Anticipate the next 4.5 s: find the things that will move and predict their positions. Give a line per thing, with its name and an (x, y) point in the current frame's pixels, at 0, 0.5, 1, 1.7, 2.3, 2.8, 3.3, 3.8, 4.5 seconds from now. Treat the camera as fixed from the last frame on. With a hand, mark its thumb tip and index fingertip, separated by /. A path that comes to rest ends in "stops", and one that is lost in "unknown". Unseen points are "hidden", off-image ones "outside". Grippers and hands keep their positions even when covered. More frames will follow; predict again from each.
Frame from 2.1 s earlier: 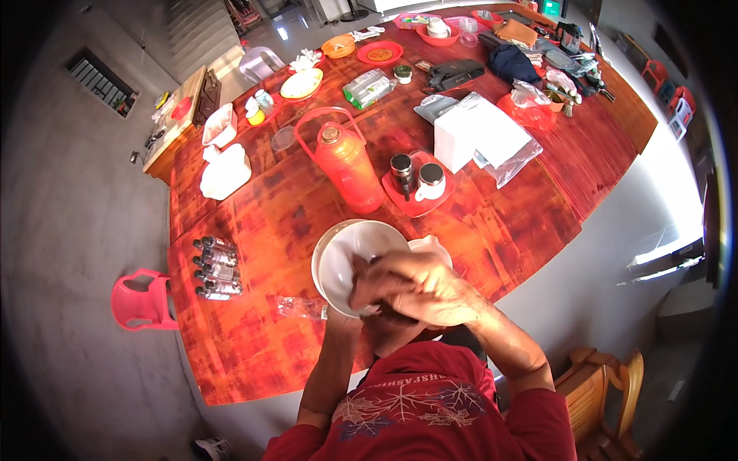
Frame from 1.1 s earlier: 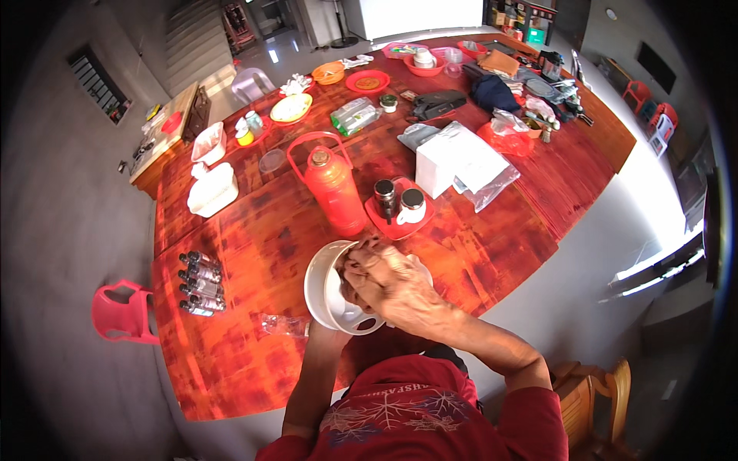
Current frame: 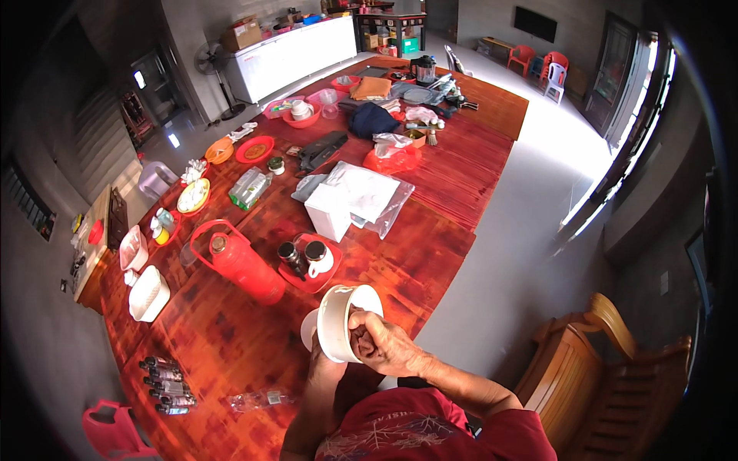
white round pitcher lid: (349, 323) (367, 327) (338, 324) (328, 336) (314, 342) (315, 340) (312, 335) (310, 324) (281, 331)
brown cloth: (363, 340) (383, 333) (399, 333) (338, 336) (313, 335) (333, 339) (328, 362) (315, 347) (369, 363)
left hand: (335, 319)/(345, 303) (351, 320)/(373, 301) (315, 323)/(337, 306) (310, 329)/(335, 311) (298, 335)/(313, 313) (295, 340)/(304, 318) (287, 343)/(301, 321) (299, 342)/(301, 333) (267, 338)/(276, 320)
right hand: (361, 354)/(354, 325) (388, 338)/(383, 310) (404, 342)/(390, 325) (352, 355)/(335, 338) (319, 343)/(303, 321) (341, 343)/(332, 333) (328, 371)/(304, 364) (321, 353)/(306, 333) (366, 358)/(352, 358)

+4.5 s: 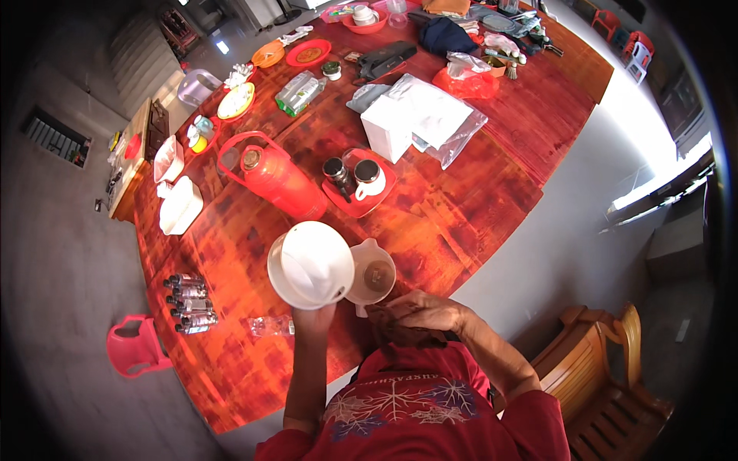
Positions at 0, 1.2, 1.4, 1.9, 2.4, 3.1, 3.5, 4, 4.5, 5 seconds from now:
white round pitcher lid: (311, 265) (424, 243) (432, 225) stops
brown cloth: (404, 327) (512, 265) (499, 252) (423, 253) (377, 214) (374, 204) (324, 280) (347, 216) (327, 252) (323, 297)
translucent plastic pitcher: (369, 274) (369, 274) (369, 274) (367, 277) (343, 266) (317, 261) (310, 226) (334, 261) (331, 268) (339, 252)
left hand: (293, 278)/(307, 256) (432, 239)/(420, 229) (443, 222)/(424, 206) (384, 284)/(377, 278) (367, 306)/(365, 294) (306, 303)/(304, 279) (280, 277)/(281, 254) (340, 310)/(339, 290) (355, 313)/(353, 310) (300, 286)/(320, 265)
right hand: (402, 320)/(385, 317) (512, 270)/(502, 260) (514, 256)/(503, 247) (422, 260)/(418, 233) (367, 212)/(373, 211) (369, 220)/(380, 205) (311, 315)/(306, 294) (346, 225)/(344, 206) (331, 278)/(329, 245) (329, 318)/(324, 306)

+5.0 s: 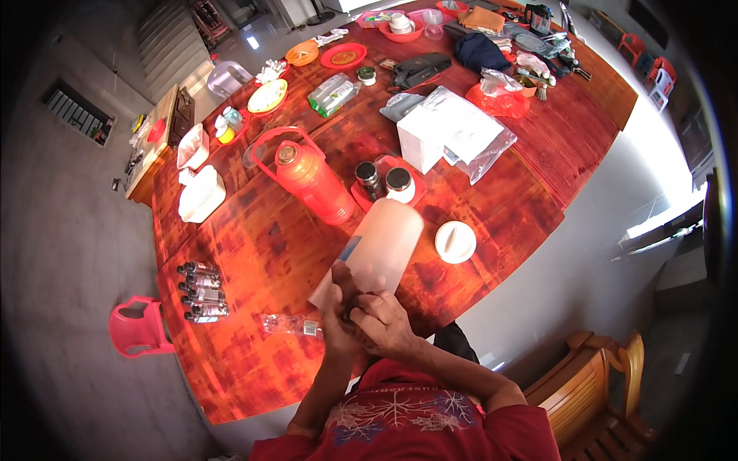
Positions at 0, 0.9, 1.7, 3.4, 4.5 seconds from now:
brown cloth: (353, 300) (331, 287) (334, 277) (437, 280) (414, 261)
translucent plastic pitcher: (371, 256) (391, 260) (369, 270) (354, 294) (370, 308)
left hand: (329, 286)/(350, 267) (377, 322)/(380, 309) (375, 327)/(371, 304) (314, 324)/(318, 307) (319, 293)/(304, 265)
right hand: (355, 321)/(354, 309) (338, 317)/(331, 292) (334, 304)/(327, 273) (432, 286)/(437, 273) (403, 283)/(403, 271)

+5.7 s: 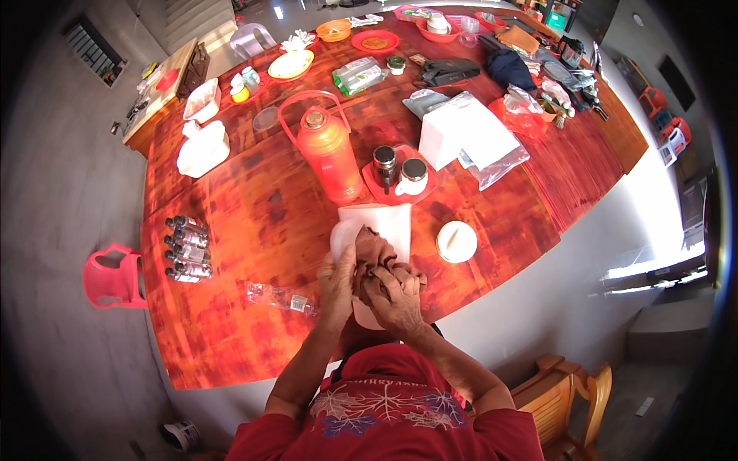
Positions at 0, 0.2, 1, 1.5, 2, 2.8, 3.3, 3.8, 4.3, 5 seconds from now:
brown cloth: (378, 263) (375, 293) (408, 317) (384, 328) (368, 287) (400, 319) (418, 301) (425, 315) (418, 317) (444, 317)
translucent plastic pitcher: (376, 256) (357, 252) (340, 277) (315, 263) (317, 264) (339, 263) (296, 218) (289, 194) (294, 188) (291, 194)
left hand: (348, 249)/(355, 257) (318, 251)/(326, 260) (299, 282)/(306, 298) (289, 286)/(296, 295) (291, 284)/(296, 294) (317, 283)/(322, 282) (302, 254)/(302, 252) (300, 232)/(298, 227) (294, 227)/(293, 224) (393, 249)/(393, 256)
right hand: (372, 301)/(368, 287) (383, 321)/(382, 305) (416, 287)/(398, 281) (392, 295)/(377, 299) (364, 304)/(365, 282) (393, 300)/(387, 296) (410, 298)/(407, 289) (425, 304)/(422, 297) (421, 307)/(419, 299) (461, 299)/(447, 304)

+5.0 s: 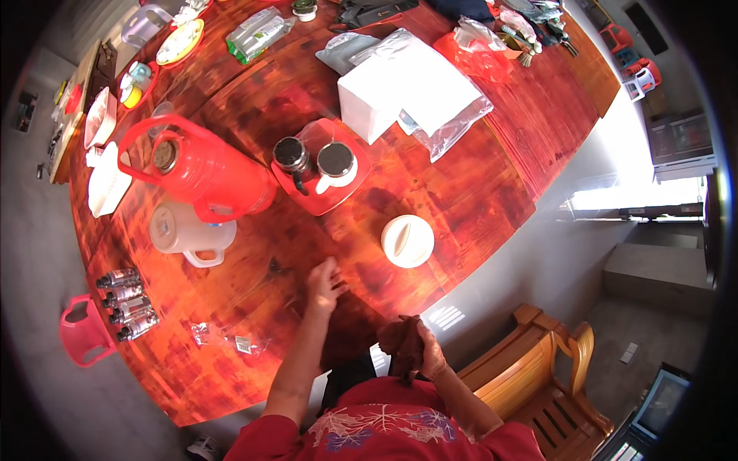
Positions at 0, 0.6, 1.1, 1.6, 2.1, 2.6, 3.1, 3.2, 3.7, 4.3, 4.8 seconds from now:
white round pitcher lid: (407, 241) (410, 239) (362, 252) (290, 303) (284, 329) (274, 351) (264, 380) (265, 381) (283, 363) (313, 371) (247, 348)
brown cloth: (404, 343) (437, 242) (383, 231) (303, 290) (271, 252) (293, 238) (328, 351) (335, 359) (327, 359) (294, 242) (322, 341)
left hand: (330, 258)/(332, 263) (399, 243)/(384, 238) (365, 251)/(350, 250) (307, 289)/(284, 279) (333, 302)/(293, 311) (311, 311)/(277, 307) (260, 353)/(270, 340) (255, 354)/(267, 342) (267, 351)/(271, 341) (306, 342)/(292, 332) (247, 350)/(261, 308)
right hand: (421, 322)/(404, 325) (434, 232)/(425, 227) (393, 255)/(389, 241) (328, 324)/(308, 313) (271, 270)/(271, 266) (286, 261)/(280, 240) (355, 361)/(342, 358) (358, 365)/(347, 358) (352, 374)/(334, 365) (294, 250)/(285, 238) (327, 350)/(307, 325)

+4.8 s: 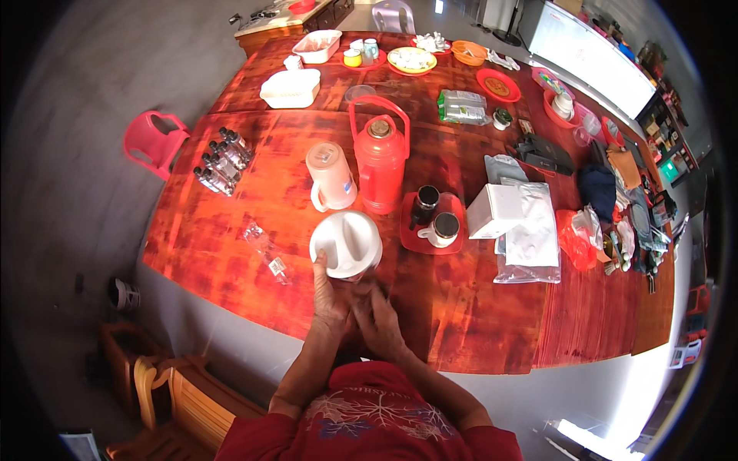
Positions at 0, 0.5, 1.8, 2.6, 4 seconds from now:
white round pitcher lid: (346, 244) (335, 246) (279, 248) (288, 244) (327, 163)
brown cloth: (362, 293) (358, 296) (291, 242) (274, 257) (368, 288)
left hand: (320, 255)/(344, 248) (315, 249)/(347, 246) (291, 254)/(315, 243) (291, 252)/(310, 249) (305, 165)/(305, 175)
right hand: (360, 300)/(365, 277) (350, 284)/(354, 269) (289, 260)/(296, 240) (285, 287)/(282, 274) (359, 299)/(360, 284)

